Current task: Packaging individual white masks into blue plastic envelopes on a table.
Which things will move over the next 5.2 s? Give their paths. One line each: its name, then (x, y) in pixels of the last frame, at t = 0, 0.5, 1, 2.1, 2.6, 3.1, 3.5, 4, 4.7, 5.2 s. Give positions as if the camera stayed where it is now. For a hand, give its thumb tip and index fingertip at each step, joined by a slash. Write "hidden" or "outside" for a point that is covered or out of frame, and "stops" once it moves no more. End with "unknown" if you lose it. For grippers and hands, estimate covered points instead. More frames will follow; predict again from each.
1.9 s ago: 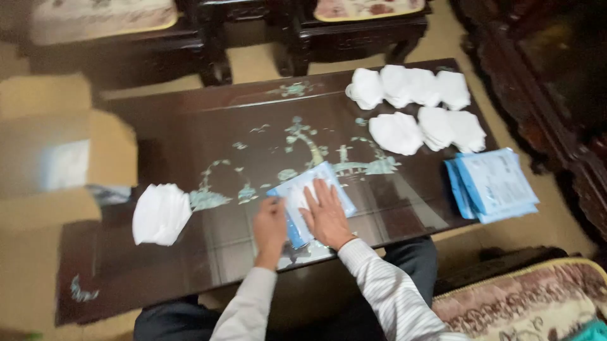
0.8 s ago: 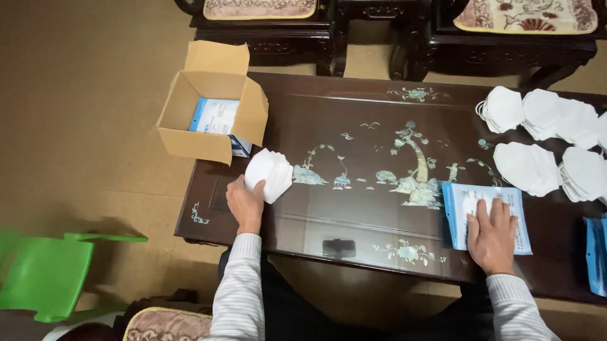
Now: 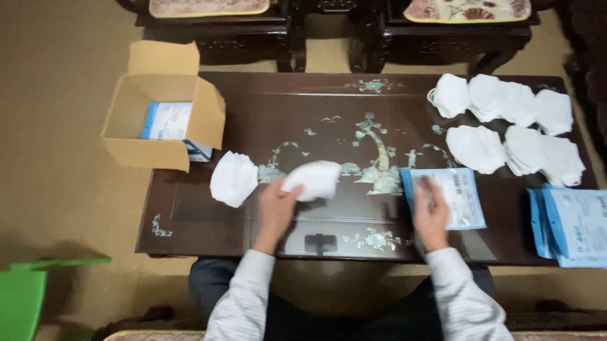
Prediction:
blue plastic envelope: (443, 199) (443, 199) (443, 199) (443, 199) (444, 199) (409, 196) (376, 199) stops
white folded mask: (312, 181) (347, 179) (347, 176) (341, 193) (344, 194) (368, 208) (346, 200) hidden hidden hidden
left hand: (301, 188)/(293, 184) (345, 186)/(343, 188) (343, 187)/(342, 189) (342, 184)/(338, 184) (342, 186)/(342, 186) (373, 200)/(369, 200) (346, 186)/(343, 190) (374, 195)/(363, 191) (372, 191)/(351, 191) (358, 197)/(352, 197)
right hand: (417, 189)/(424, 178) (352, 178)/(353, 188) (351, 187)/(350, 189) (369, 189)/(374, 182) (414, 205)/(426, 196) (392, 202)/(395, 200) (368, 199)/(370, 194) (375, 199)/(385, 179) (369, 202)/(376, 181) (363, 203)/(371, 183)

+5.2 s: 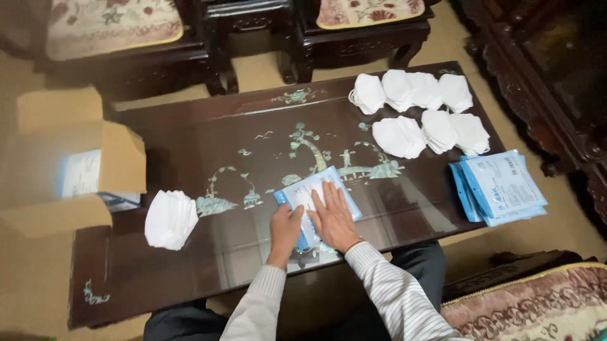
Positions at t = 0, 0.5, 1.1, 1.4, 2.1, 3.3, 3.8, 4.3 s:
blue plastic envelope: (318, 206) (374, 191) stops
white folded mask: hidden hidden (167, 215) (164, 215) (281, 199) (283, 193) (286, 209) (284, 206)
left hand: (301, 208)/(297, 208) (272, 210)/(272, 209) (165, 223)/(144, 223) (166, 225)/(137, 222) (274, 202)/(270, 212) (283, 207)/(285, 207) (248, 196)/(275, 192) (282, 201)/(282, 200)
right hand: (308, 212)/(312, 191) (365, 193)/(370, 176) (366, 190)/(372, 173) (366, 189)/(373, 174) (373, 192)/(390, 175) (291, 203)/(292, 205) (298, 200)/(302, 193) (355, 185)/(359, 176)

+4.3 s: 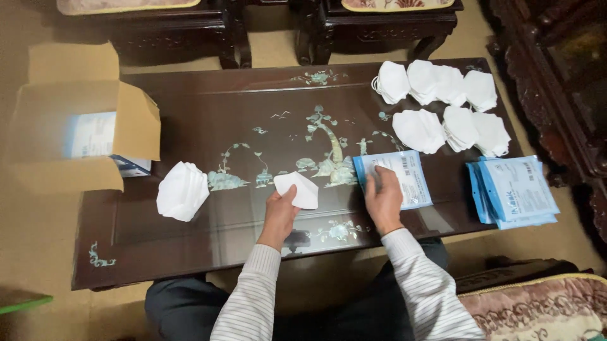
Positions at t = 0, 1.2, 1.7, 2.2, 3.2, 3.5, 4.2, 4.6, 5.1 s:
blue plastic envelope: (393, 182) (323, 192) (325, 191) (326, 190) (334, 191) (383, 185) (394, 183) stops
white folded mask: hidden hidden hidden hidden hidden hidden (178, 187) (177, 186) (275, 182)
left hand: (297, 184)/(295, 183) (292, 189)/(290, 190) (321, 189)/(311, 189) (317, 190)/(313, 192) (283, 189)/(280, 185) (284, 193)/(282, 187) (180, 195)/(157, 184) (180, 196)/(147, 182) (269, 190)/(260, 185)
right hand: (371, 175)/(375, 167) (312, 195)/(316, 189) (325, 193)/(332, 171) (325, 195)/(331, 173) (324, 193)/(333, 173) (376, 185)/(385, 168) (386, 181)/(393, 167) (386, 182)/(393, 165) (348, 172)/(338, 172)

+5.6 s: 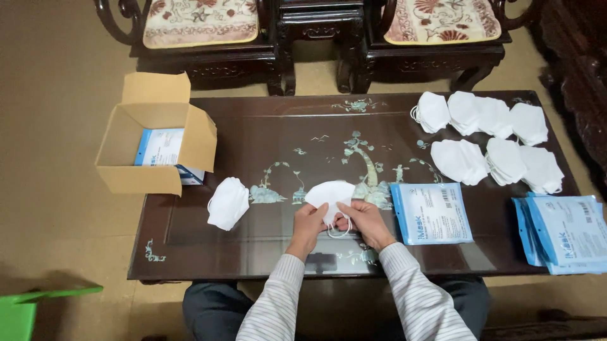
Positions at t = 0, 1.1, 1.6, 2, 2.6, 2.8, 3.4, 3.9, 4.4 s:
blue plastic envelope: (432, 213) (432, 213) (432, 213) (430, 214) (376, 211) (360, 216) stops
white folded mask: (330, 197) (332, 220) (327, 209) (328, 212) (341, 220) (330, 218) hidden hidden hidden
left hand: (329, 202)/(325, 204) (325, 214)/(327, 209) (327, 203)/(324, 203) (329, 207)/(326, 206) (341, 218)/(336, 216) (335, 216)/(330, 213) (360, 212)/(345, 211) (353, 212)/(343, 211) (349, 212)/(341, 215)
right hand: (335, 204)/(336, 210) (341, 212)/(340, 204) (360, 202)/(363, 199) (400, 219)/(414, 212) (362, 217)/(364, 216) (338, 227)/(342, 223) (360, 218)/(367, 196) (358, 219)/(363, 197) (354, 220)/(359, 200)

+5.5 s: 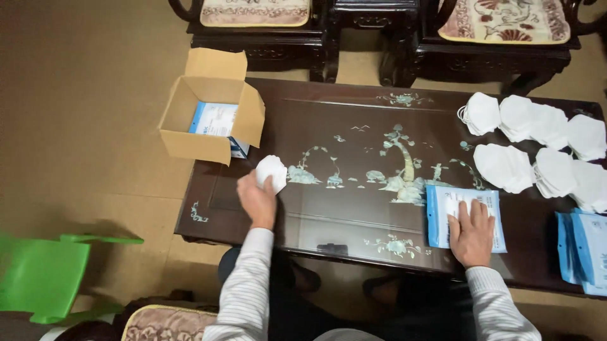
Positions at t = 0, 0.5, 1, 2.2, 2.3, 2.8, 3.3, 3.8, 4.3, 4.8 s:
blue plastic envelope: (465, 218) (465, 216) (465, 217) (465, 217) (465, 217) (465, 217) (464, 218) (422, 208) (389, 208) (389, 207)
white folded mask: (270, 174) (269, 175) (360, 196) (368, 206) (365, 209) (360, 200) (362, 202) (384, 215) (361, 205) hidden
left hand: (269, 178)/(256, 171) (266, 186)/(255, 182) (353, 197)/(346, 191) (360, 207)/(361, 201) (359, 206)/(360, 200) (360, 192)/(354, 192) (363, 193)/(358, 193) (389, 207)/(384, 208) (363, 191)/(359, 196) (397, 200)/(370, 197)
right hand: (449, 215)/(461, 201) (448, 214)/(461, 200) (370, 198)/(368, 194) (381, 197)/(372, 198) (375, 203)/(373, 199) (385, 197)/(393, 194) (431, 220)/(448, 214) (409, 212)/(411, 213) (387, 204)/(397, 192) (387, 210)/(398, 189)

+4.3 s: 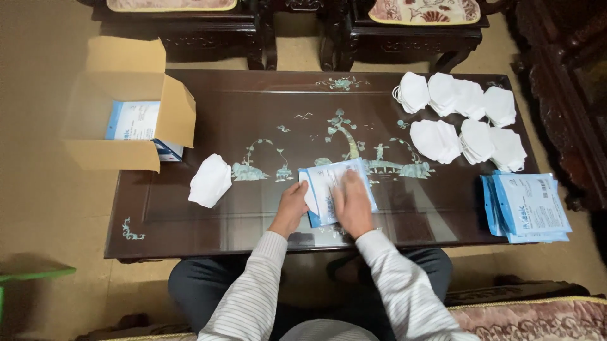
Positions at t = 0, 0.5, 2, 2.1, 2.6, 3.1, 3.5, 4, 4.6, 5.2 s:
blue plastic envelope: (338, 191) (338, 190) (378, 187) (396, 188) (410, 190) stops
white folded mask: hidden hidden hidden hidden hidden (209, 176) (210, 175) (315, 177) (317, 170) (320, 191)
left hand: (309, 178)/(308, 184) (343, 182)/(319, 183) (296, 187)/(292, 184) (293, 187)/(293, 182) (294, 189)/(289, 181) (210, 189)/(190, 186) (210, 188)/(195, 188) (303, 182)/(297, 178) (314, 181)/(314, 183) (314, 187)/(314, 186)
right hand: (336, 187)/(344, 174) (336, 193)/(344, 171) (369, 188)/(377, 171) (387, 187)/(394, 171) (402, 189)/(410, 174) (401, 187)/(409, 172) (400, 187)/(409, 174) (342, 175)/(339, 167) (323, 180)/(324, 183) (333, 180)/(325, 179)

